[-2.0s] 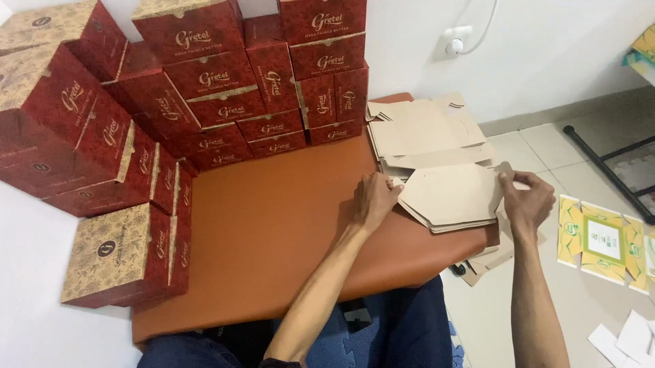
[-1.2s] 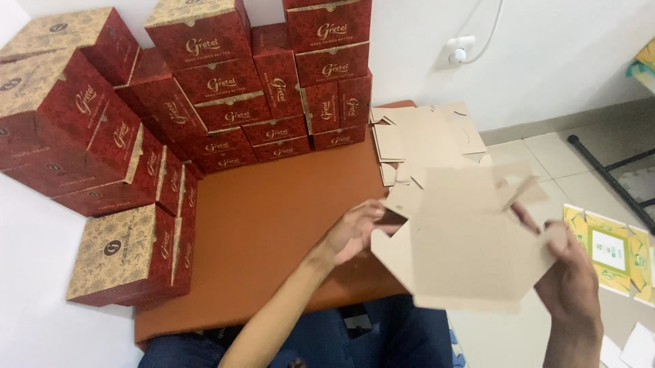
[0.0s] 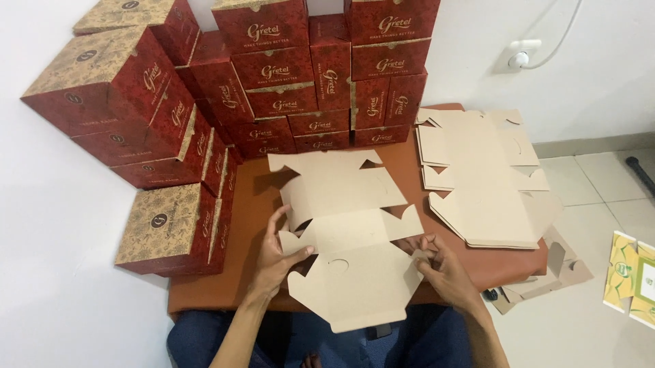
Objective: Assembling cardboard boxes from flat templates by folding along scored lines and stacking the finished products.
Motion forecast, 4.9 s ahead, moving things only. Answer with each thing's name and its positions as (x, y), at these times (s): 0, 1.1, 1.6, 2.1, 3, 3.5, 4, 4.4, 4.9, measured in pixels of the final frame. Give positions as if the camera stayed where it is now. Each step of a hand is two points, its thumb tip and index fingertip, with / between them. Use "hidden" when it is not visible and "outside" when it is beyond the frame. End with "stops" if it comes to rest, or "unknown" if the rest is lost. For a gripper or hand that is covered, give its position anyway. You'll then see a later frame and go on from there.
red and tan cardboard box template: (348, 217) (331, 199) stops
left hand: (314, 253)/(288, 206) (309, 221)/(291, 189) (309, 220)/(282, 191) (274, 211)/(270, 222) (323, 258)/(327, 250) (322, 255)/(327, 217) (306, 262)/(309, 251) (324, 272)/(307, 252) (323, 271)/(311, 251)
right hand: (417, 262)/(423, 251) (394, 226)/(398, 208) (362, 248)/(356, 246) (365, 248)/(362, 246) (367, 250)/(364, 248) (368, 242)/(366, 220) (384, 251)/(369, 244) (353, 265)/(366, 247) (350, 263)/(365, 247)

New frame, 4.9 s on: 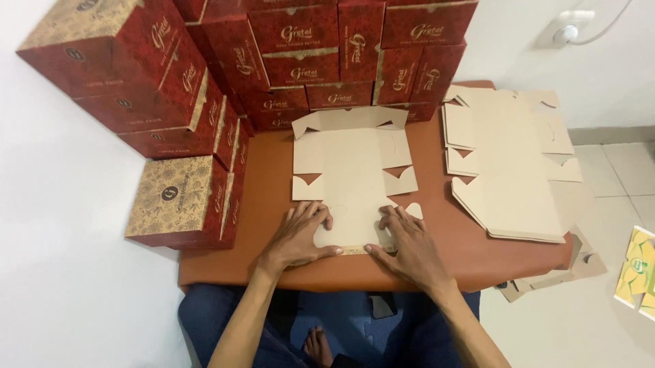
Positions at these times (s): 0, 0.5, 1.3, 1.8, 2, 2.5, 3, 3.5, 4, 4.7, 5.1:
red and tan cardboard box template: (352, 178) (353, 177) (349, 176) (350, 175) (351, 175) (353, 175) (353, 178) (354, 178) (352, 176) (356, 205) (370, 235)
left hand: (337, 255)/(326, 234) (344, 240)/(335, 221) (340, 241)/(337, 212) (321, 206)/(297, 176) (340, 220)/(333, 191) (341, 226)/(339, 199) (329, 217)/(319, 193) (330, 222)/(323, 197) (329, 219)/(326, 192) (326, 305)/(328, 230) (308, 311)/(332, 273)
right hand: (366, 248)/(382, 232) (399, 219)/(398, 211) (371, 208)/(367, 187) (372, 208)/(367, 187) (372, 208)/(367, 187) (372, 209)/(356, 190) (376, 208)/(398, 176) (377, 219)/(385, 187) (383, 225)/(382, 200) (404, 324)/(385, 240) (420, 292)/(402, 274)

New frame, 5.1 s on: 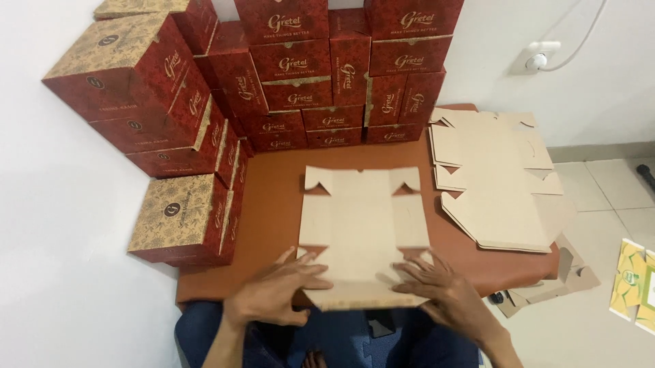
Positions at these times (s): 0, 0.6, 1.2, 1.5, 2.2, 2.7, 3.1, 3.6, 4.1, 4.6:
red and tan cardboard box template: (363, 245) (359, 207) (356, 209) (355, 208) (354, 208) (355, 206) (356, 209) (353, 214) (351, 218) (353, 223)
left hand: (304, 322)/(327, 284) (324, 229)/(288, 181) (325, 232)/(329, 216) (330, 237)/(338, 213) (335, 238)/(336, 213) (328, 219)/(311, 187) (305, 199)/(305, 187) (303, 243)/(330, 225) (374, 260)/(360, 221) (359, 273)/(359, 245)
right hand: (413, 301)/(395, 283) (382, 182)/(387, 158) (375, 190)/(372, 182) (352, 209)/(358, 184) (353, 219)/(356, 187) (374, 201)/(379, 158) (389, 184)/(395, 164) (383, 227)/(377, 225) (371, 223)/(369, 217) (355, 195)/(333, 186)

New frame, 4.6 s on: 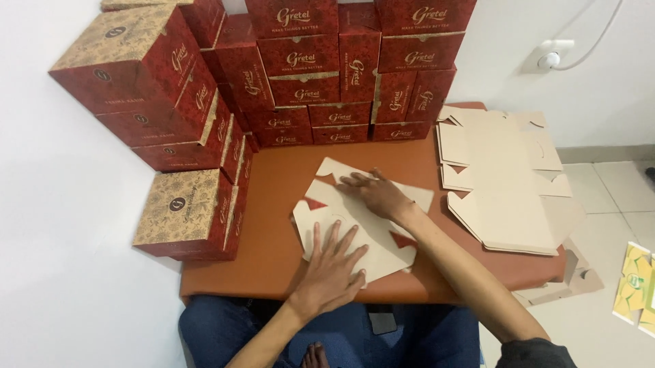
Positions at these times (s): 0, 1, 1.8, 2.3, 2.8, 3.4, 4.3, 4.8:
red and tan cardboard box template: (358, 223) (363, 222) (361, 215) (361, 215) (359, 214) (363, 214) (358, 222) (355, 208)
left hand: (363, 274)/(365, 246) (323, 218)/(319, 199) (346, 247)/(341, 210) (298, 231)/(292, 245) (334, 266)/(336, 257) (345, 271)/(357, 246) (345, 277)/(341, 270) (338, 234)/(351, 212)
right hand: (361, 195)/(339, 185) (382, 264)/(393, 248) (394, 264)/(405, 238) (378, 266)/(383, 258) (380, 269)/(380, 263) (385, 260)/(379, 231) (382, 290)/(383, 261) (373, 234)/(370, 207)

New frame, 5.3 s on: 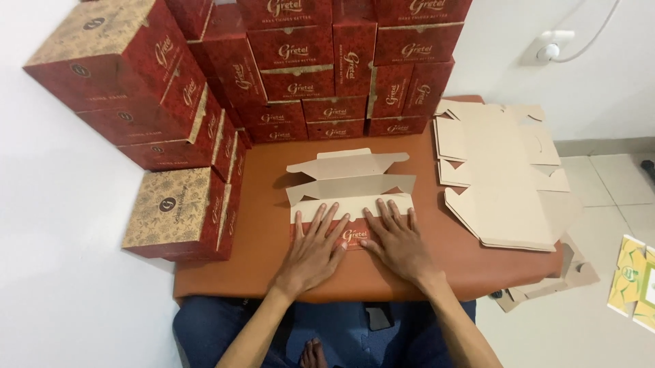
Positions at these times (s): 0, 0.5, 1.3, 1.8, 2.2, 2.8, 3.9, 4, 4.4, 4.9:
left hand: (343, 246)/(349, 217) (344, 247)/(348, 218) (343, 257)/(349, 234) (362, 277)/(358, 258) (360, 286)/(369, 263) (338, 269)/(348, 255) (302, 222)/(304, 190) (299, 214)/(298, 190) (333, 249)/(340, 235) (332, 259)/(329, 222)
right hand: (359, 242)/(364, 212) (375, 229)/(376, 198) (405, 197)/(404, 187) (417, 208)/(424, 184) (388, 223)/(386, 199) (372, 249)/(364, 226) (371, 241)/(361, 230) (372, 240)/(362, 230) (371, 242)/(359, 230) (399, 188)/(405, 190)

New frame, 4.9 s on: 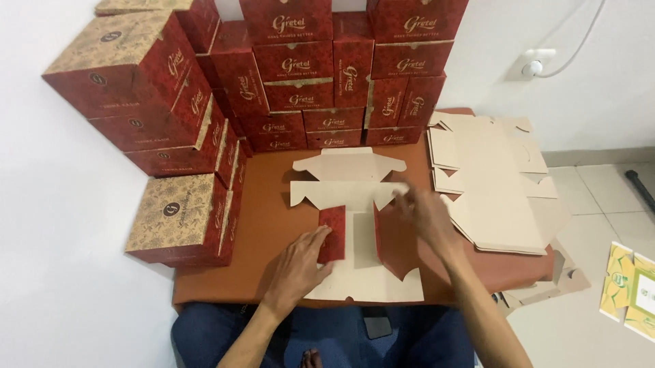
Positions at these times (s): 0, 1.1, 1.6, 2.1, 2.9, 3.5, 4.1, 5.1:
red and tan cardboard box template: (355, 223) (379, 194) (376, 192) (371, 196) (367, 197) (366, 195) (366, 193) (360, 190)
left hand: (330, 265)/(327, 228) (292, 244)/(315, 227) (307, 224)/(311, 217) (325, 222)/(330, 207) (339, 226)/(336, 220) (343, 228)/(344, 212) (342, 229)/(341, 214) (343, 227)/(343, 219)
right hand: (395, 195)/(400, 196) (442, 224)/(451, 209) (372, 214)/(366, 197) (358, 221)/(350, 214) (356, 226)/(349, 219) (430, 247)/(403, 221) (390, 224)/(384, 214) (365, 221)/(368, 220)

